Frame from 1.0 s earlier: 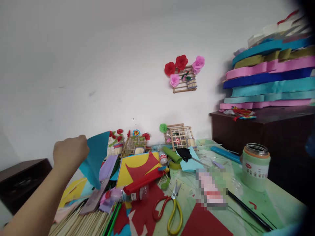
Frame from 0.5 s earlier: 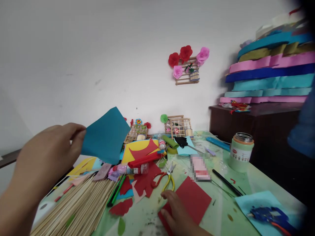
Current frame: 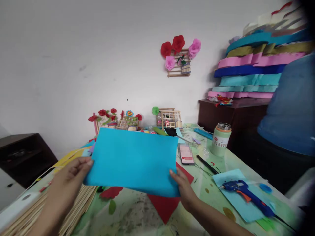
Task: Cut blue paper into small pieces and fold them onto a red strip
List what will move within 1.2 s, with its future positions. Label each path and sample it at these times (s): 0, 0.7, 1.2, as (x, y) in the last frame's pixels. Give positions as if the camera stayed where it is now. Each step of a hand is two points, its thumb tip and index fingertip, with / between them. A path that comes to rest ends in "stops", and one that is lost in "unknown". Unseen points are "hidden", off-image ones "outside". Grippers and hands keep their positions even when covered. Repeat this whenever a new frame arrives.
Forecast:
blue paper sheet: (134, 161) (154, 204) (154, 215)
left hand: (93, 160)/(92, 159) (121, 214)/(115, 196) (122, 220)/(121, 200)

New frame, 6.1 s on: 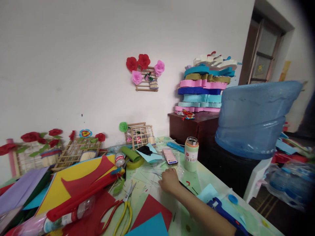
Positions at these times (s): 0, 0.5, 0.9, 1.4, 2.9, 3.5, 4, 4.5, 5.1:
blue paper sheet: (150, 228) outside outside outside outside outside outside outside outside
scissors with red and yellow handles: (122, 208) (122, 208) (122, 208) (122, 210) outside outside outside outside outside
right hand: (160, 180)/(164, 176) outside outside (126, 229)/(127, 219) (142, 205)/(135, 202) (135, 216)/(133, 210) outside/(141, 234) outside/(144, 235) outside

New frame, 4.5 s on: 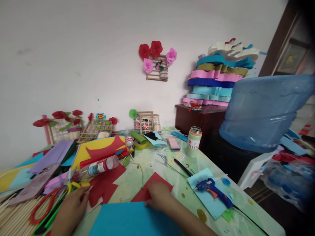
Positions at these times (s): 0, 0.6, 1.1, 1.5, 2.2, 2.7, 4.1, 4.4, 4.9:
blue paper sheet: (134, 221) outside (137, 220) (123, 181) (116, 198) (112, 199) (129, 203) (109, 207) (107, 203)
left hand: (89, 191)/(91, 189) (99, 193)/(102, 191) (96, 193)/(99, 189) (101, 191)/(103, 191) (98, 188)/(99, 184) (92, 189)/(96, 188) (103, 191)/(100, 178) outside/(138, 196) (127, 231)/(137, 200)
right hand: (146, 208)/(148, 193) (142, 210)/(147, 201) (153, 185)/(159, 187) (140, 190)/(143, 193) (147, 201)/(143, 178) (152, 195)/(146, 173) (154, 176)/(155, 174) (143, 188)/(147, 189) (139, 181)/(136, 183)

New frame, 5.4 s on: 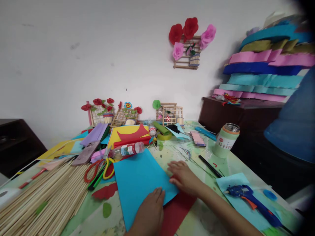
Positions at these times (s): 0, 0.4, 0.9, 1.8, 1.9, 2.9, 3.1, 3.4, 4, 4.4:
blue paper sheet: (141, 182) (147, 185) (152, 184) (152, 186) (152, 185) (153, 187) stops
left hand: (158, 208)/(166, 193) (161, 215)/(168, 209) (134, 215)/(134, 221) (136, 200)/(132, 209) (137, 202)/(133, 203) (134, 204)/(131, 195) (134, 205)/(131, 193) (133, 207)/(132, 193) (134, 206)/(132, 191) (133, 202)/(138, 186)
right hand: (170, 181)/(167, 170) (177, 201)/(170, 201) (173, 191)/(175, 198) (172, 185)/(174, 190) (172, 186)/(174, 190) (171, 185)/(174, 186) (171, 185)/(174, 183) (171, 186)/(174, 180) (173, 187)/(174, 179) (174, 186)/(175, 173)

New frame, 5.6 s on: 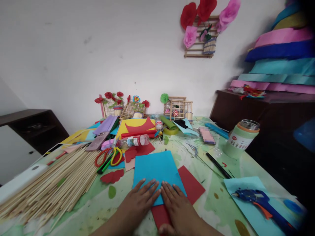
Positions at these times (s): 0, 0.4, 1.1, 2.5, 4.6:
blue paper sheet: (157, 175) (156, 176) (157, 176) (151, 175) (148, 189)
left hand: (151, 204)/(165, 193) (154, 221)/(158, 196) (144, 223)/(146, 200) (174, 205)/(175, 183) (137, 170)/(140, 170)
right hand: (159, 231)/(159, 190) (160, 228)/(160, 190) (152, 227)/(143, 205) (174, 183)/(173, 165) (128, 154)/(132, 154)

